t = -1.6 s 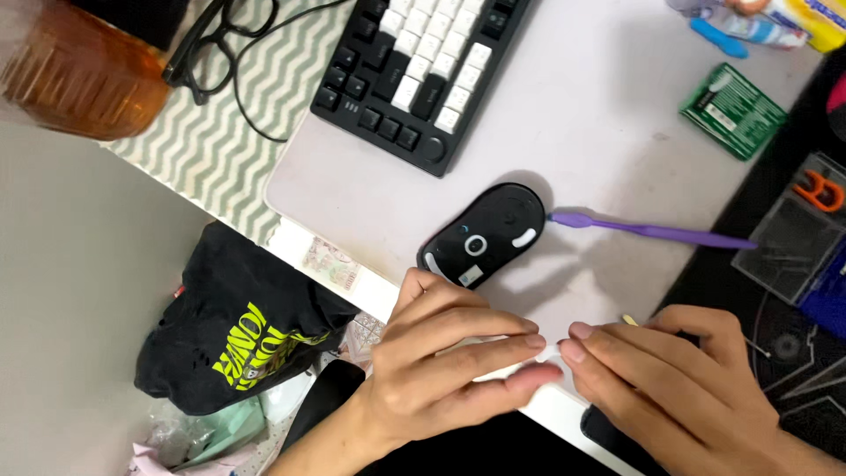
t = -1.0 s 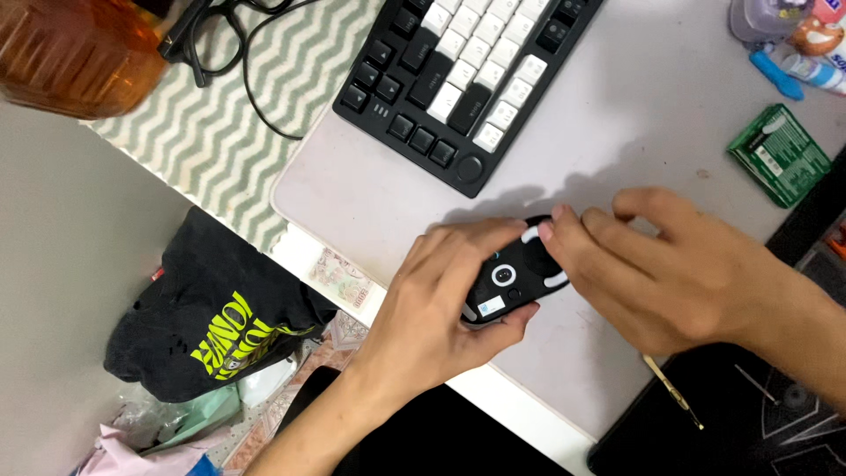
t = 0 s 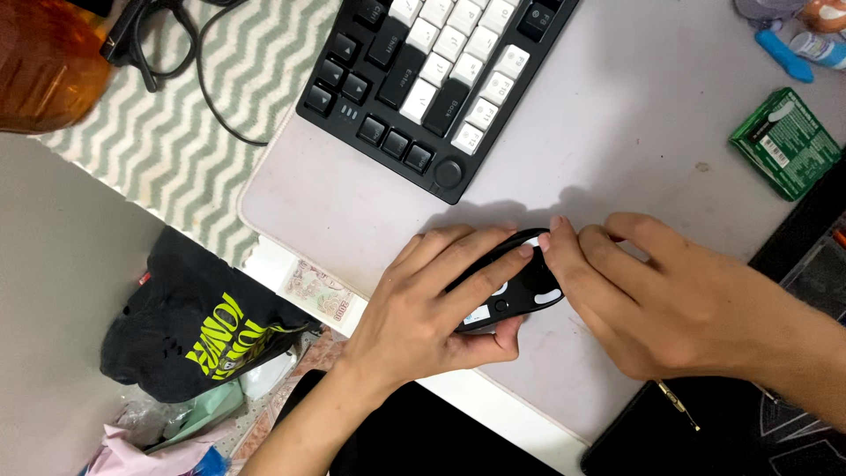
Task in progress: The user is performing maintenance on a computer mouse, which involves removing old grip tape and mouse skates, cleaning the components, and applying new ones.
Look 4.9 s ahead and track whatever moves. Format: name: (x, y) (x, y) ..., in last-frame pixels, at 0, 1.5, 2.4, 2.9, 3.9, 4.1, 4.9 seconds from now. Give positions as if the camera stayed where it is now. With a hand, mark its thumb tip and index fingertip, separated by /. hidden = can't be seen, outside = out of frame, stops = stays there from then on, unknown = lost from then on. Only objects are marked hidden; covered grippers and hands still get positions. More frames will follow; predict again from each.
black computer mouse with red grip tape: (508, 280) (528, 283) (531, 286) (532, 285) (521, 295) (514, 289) (514, 289)
short white mouse skate: (531, 242) (546, 251) (541, 261) (544, 261) (551, 261) (542, 256) (542, 256)
short white mouse skate: (547, 296) (555, 303) (558, 305) (560, 306) (614, 305) (605, 380) (613, 438)
left hand: (522, 307)/(525, 251) (536, 325)/(532, 263) (533, 326)/(535, 270) (537, 326)/(547, 266) (537, 334)/(542, 274) (607, 456)/(580, 390) (591, 473)/(611, 460)
right hand: (584, 300)/(559, 241) (573, 255)/(535, 232) (546, 266)/(515, 246) (558, 258)/(534, 235) (619, 318)/(614, 303) (631, 370)/(629, 365) (601, 445)/(593, 419)

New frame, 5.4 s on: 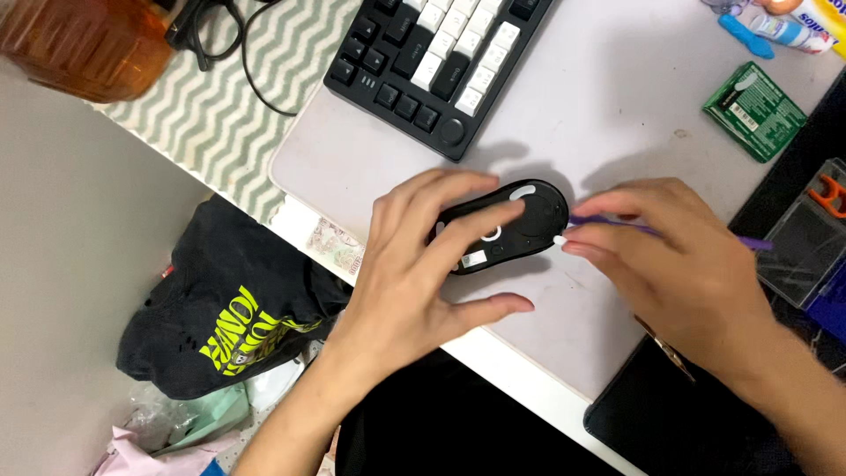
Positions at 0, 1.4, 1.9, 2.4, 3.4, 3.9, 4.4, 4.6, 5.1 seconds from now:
black computer mouse with red grip tape: (500, 227) (509, 233) (519, 274) (532, 295) (508, 237) (505, 235) (499, 228) stops
short white mouse skate: (522, 192) (525, 203) (544, 262) (552, 268) (523, 207) (527, 204) (523, 197) stops
short white mouse skate: (560, 241) (537, 258) (549, 288) (564, 327) (534, 258) (534, 254) (532, 248) stops
short white mouse skate: (745, 82) (745, 82) (745, 82) (745, 82) hidden hidden hidden hidden (613, 322)
left hand: (531, 301)/(518, 215) (529, 254)/(526, 219) (537, 303)/(546, 302) (554, 324)/(546, 325) (528, 272)/(542, 262) (529, 275)/(530, 204) (548, 319)/(530, 261) (629, 319)/(624, 283) (675, 361)/(683, 344)
right hand: (581, 233)/(577, 233) (555, 257)/(556, 174) (573, 309)/(570, 211) (589, 353)/(581, 230) (794, 103)/(781, 101) (741, 86)/(774, 117) (800, 86)/(797, 94) (740, 214)/(747, 192) (710, 350)/(701, 318)

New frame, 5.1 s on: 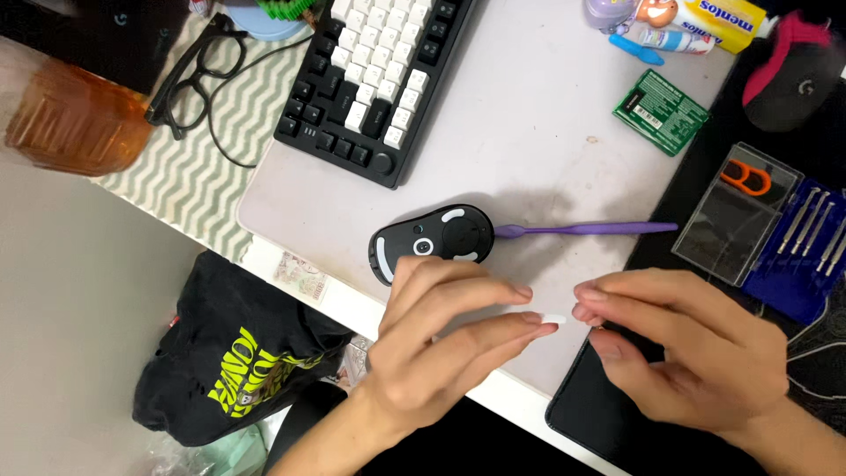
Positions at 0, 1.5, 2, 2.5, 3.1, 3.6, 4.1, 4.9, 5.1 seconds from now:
purple toothbrush: (584, 229) (600, 226) (572, 332) (585, 344) (569, 357) (615, 260) (568, 191) stops
short white mouse skate: (554, 319) hidden hidden (499, 328) (494, 337) (490, 346) (497, 298) (506, 230) (511, 234)
left hand: (538, 332)/(540, 316) (496, 324)/(506, 296) (470, 324)/(492, 290) (481, 330)/(491, 306) (475, 348)/(462, 291) (470, 343)/(461, 293) (472, 342)/(483, 340) (459, 270)/(443, 204) (453, 259)/(439, 210)
right hand: (601, 326)/(589, 298) (599, 243)/(602, 227) (589, 345)/(589, 331) (597, 355)/(601, 344) (591, 363)/(588, 340) (619, 297)/(614, 262) (530, 339)/(519, 335) (501, 223)/(486, 222) (515, 216)/(487, 221)

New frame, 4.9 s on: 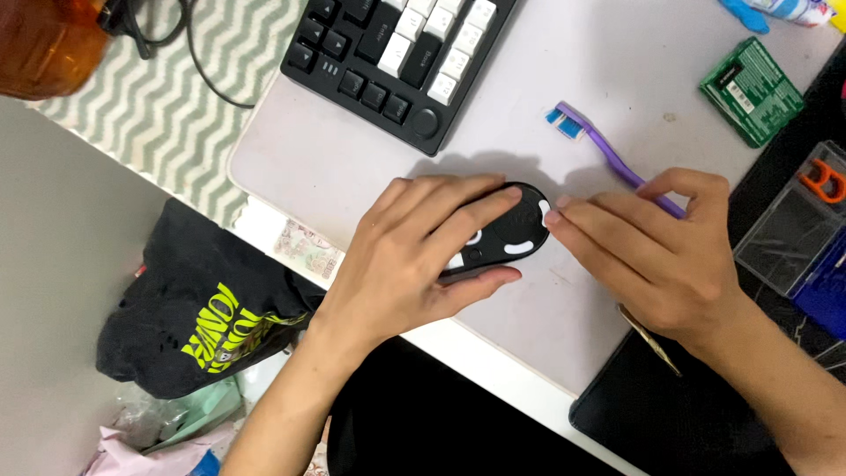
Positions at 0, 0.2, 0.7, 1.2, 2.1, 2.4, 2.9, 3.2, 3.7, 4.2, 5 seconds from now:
black computer mouse with red grip tape: (489, 231) (487, 225) (481, 227) (491, 226) (524, 288) (558, 316) (579, 289) (585, 293) (583, 251) (380, 211) (452, 301)
short white mouse skate: (511, 193) (511, 191) (509, 195) (510, 199) hidden hidden hidden hidden (652, 256) (440, 228) hidden
short white mouse skate: (520, 247) (517, 247) (513, 251) (516, 250) hidden hidden hidden hidden (610, 291) (396, 275) hidden
short white mouse skate: (545, 212) (542, 209) (539, 215) (542, 216) hidden hidden hidden hidden hidden (440, 276) hidden
long curved white mouse skate: (425, 249) (425, 249) (425, 249) (425, 249) (425, 249) (425, 249) (425, 249) (425, 249) (425, 249) (425, 249) (584, 316)
left hand: (523, 273)/(513, 190) (514, 257)/(505, 195) (513, 261)/(499, 204) (509, 260)/(500, 205) (520, 308)/(527, 298) (550, 340)/(559, 324) (585, 308)/(588, 280) (586, 308)/(590, 291) (567, 309)/(500, 143) (296, 173)/(390, 168) (544, 342)/(470, 204)
right hand: (582, 220)/(557, 215) (592, 210)/(555, 212) (582, 238)/(542, 225) (598, 233)/(607, 174) (557, 329)/(550, 268) (593, 361)/(593, 290) (609, 321)/(613, 268) (618, 321)/(625, 274) (661, 276)/(643, 216) (473, 284)/(471, 255) (598, 311)/(601, 304)

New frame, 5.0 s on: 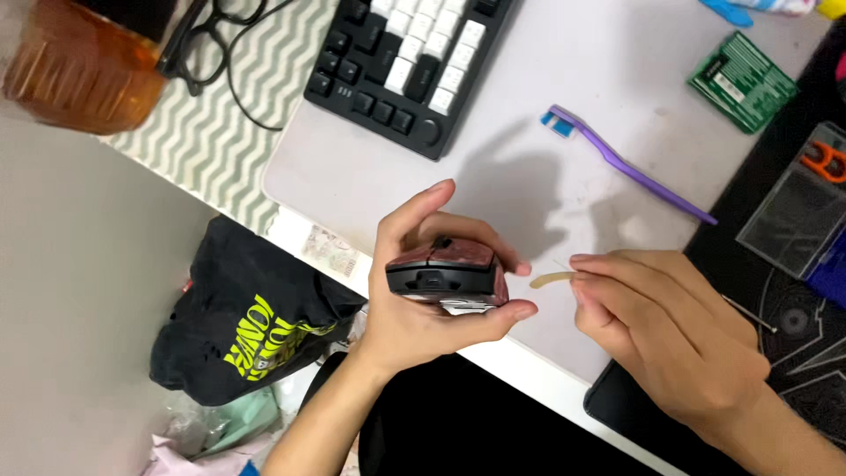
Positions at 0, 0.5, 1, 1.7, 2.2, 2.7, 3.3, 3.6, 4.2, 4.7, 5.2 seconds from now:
black computer mouse with red grip tape: (446, 275) (453, 304) (478, 387) (472, 406) (451, 393) (501, 408) (479, 328) (534, 322) (521, 290) (513, 270) (531, 280)
long curved white mouse skate: (555, 278) (553, 312) (552, 345) (549, 396) (556, 375) (573, 385) (587, 393) (570, 338) (537, 301) (568, 299) (593, 303)
left hand: (531, 311)/(450, 185) (532, 318)/(473, 220) (498, 356)/(530, 292) (512, 368)/(524, 296) (510, 364)/(504, 280) (519, 431)/(575, 313) (543, 385)/(518, 244) (555, 391)/(542, 237) (525, 310)/(515, 216) (526, 325)/(487, 209) (478, 289)/(476, 193)
right hand: (581, 282)/(584, 276) (571, 320)/(566, 304) (560, 390)/(551, 386) (574, 391)/(562, 398) (565, 409)/(605, 345) (575, 397)/(571, 386) (614, 409)/(614, 399) (591, 354)/(622, 340) (547, 319)/(564, 318) (566, 329)/(557, 310) (571, 337)/(573, 251)

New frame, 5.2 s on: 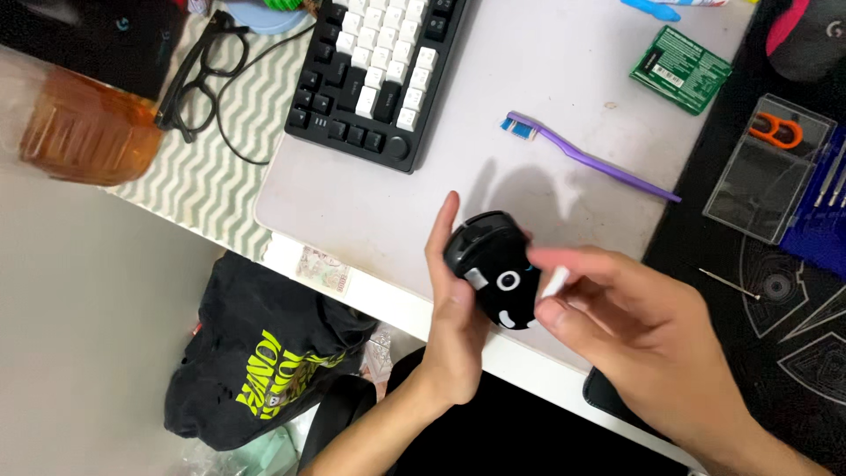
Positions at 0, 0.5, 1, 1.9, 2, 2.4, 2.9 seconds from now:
black computer mouse with red grip tape: (497, 268) (524, 287) (526, 311) stops
long curved white mouse skate: (555, 282) (527, 292) (519, 310) (530, 292) (527, 285) stops
left hand: (443, 278)/(443, 198) (508, 312)/(503, 216) (498, 316)/(518, 230) (514, 288)/(525, 231) (504, 282)/(517, 223) (500, 284)/(508, 218) (516, 281)/(508, 222)
right hand: (541, 318)/(533, 238) (545, 302)/(551, 290) (541, 296)/(557, 304) (557, 286)/(541, 258) (567, 284)/(536, 251) (555, 290)/(529, 254) (549, 289)/(532, 249)

